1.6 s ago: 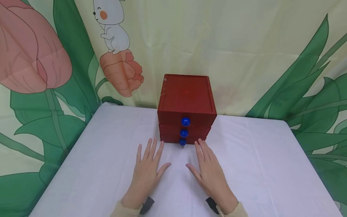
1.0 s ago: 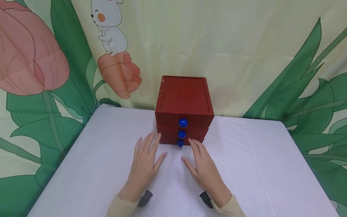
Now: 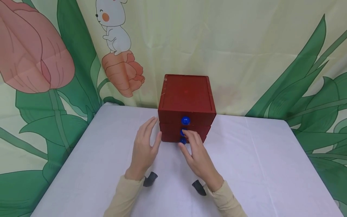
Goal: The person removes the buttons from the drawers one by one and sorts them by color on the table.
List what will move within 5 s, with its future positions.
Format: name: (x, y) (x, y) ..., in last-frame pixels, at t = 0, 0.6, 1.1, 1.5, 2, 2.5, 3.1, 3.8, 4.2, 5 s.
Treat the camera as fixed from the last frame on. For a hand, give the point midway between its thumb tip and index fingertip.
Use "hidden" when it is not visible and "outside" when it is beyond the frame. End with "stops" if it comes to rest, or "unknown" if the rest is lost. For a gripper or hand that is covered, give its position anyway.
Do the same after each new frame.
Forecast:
left hand: (161, 126) (160, 117) (160, 110) (161, 107) (162, 105) stops
right hand: (182, 139) (182, 133) (183, 128) (184, 125) (183, 123) (184, 122) (185, 119) (186, 121) (186, 122) (186, 125)

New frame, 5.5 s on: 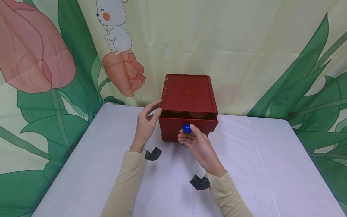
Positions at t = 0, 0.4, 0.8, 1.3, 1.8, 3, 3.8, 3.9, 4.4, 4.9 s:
red drawer with blue knob: (188, 125) (188, 126) (188, 128) (188, 131) (188, 134) (190, 138) (190, 140) (190, 140) (190, 141) (189, 143)
right hand: (188, 128) (188, 130) (187, 132) (187, 136) (188, 141) (189, 149) (189, 154) (189, 155) (189, 157) (187, 162)

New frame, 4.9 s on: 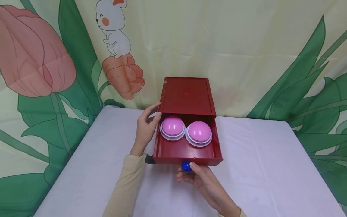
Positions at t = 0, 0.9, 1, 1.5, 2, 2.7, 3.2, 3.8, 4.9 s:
right hand: (186, 165) (189, 163) (190, 164) (198, 166) (205, 165) (218, 159) (223, 146) (214, 132) (198, 132)

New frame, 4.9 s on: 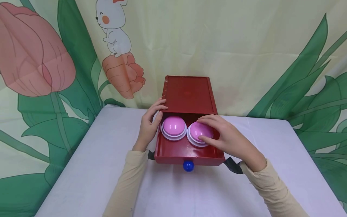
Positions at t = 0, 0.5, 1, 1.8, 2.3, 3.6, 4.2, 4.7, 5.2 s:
pink dome button with white base: (200, 134) (200, 134) (200, 134) (199, 135) (201, 132) (224, 127) (232, 126) (232, 127) (229, 127)
right hand: (200, 132) (197, 135) (197, 136) (198, 138) (200, 135) (226, 128) (233, 129) (234, 127) (231, 127)

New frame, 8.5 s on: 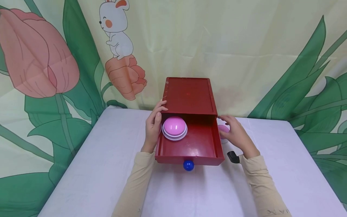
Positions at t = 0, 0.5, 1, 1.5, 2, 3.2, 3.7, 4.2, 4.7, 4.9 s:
right hand: (220, 123) (222, 119) (222, 116) (214, 115) (202, 118) (182, 131) (176, 132) (172, 131) (174, 131) (175, 132)

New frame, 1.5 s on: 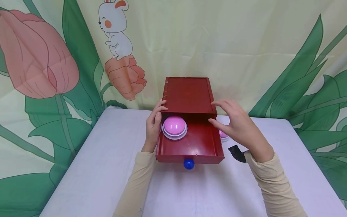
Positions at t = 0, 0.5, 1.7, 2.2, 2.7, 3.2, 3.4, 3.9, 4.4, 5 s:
pink dome button with white base: (175, 127) (175, 127) (175, 127) (175, 127) (174, 129) (174, 129) (176, 131) (179, 135) (183, 133) (191, 129)
right hand: (213, 114) (201, 117) (181, 130) (176, 131) (172, 130) (173, 130) (175, 132) (178, 136) (183, 134) (192, 130)

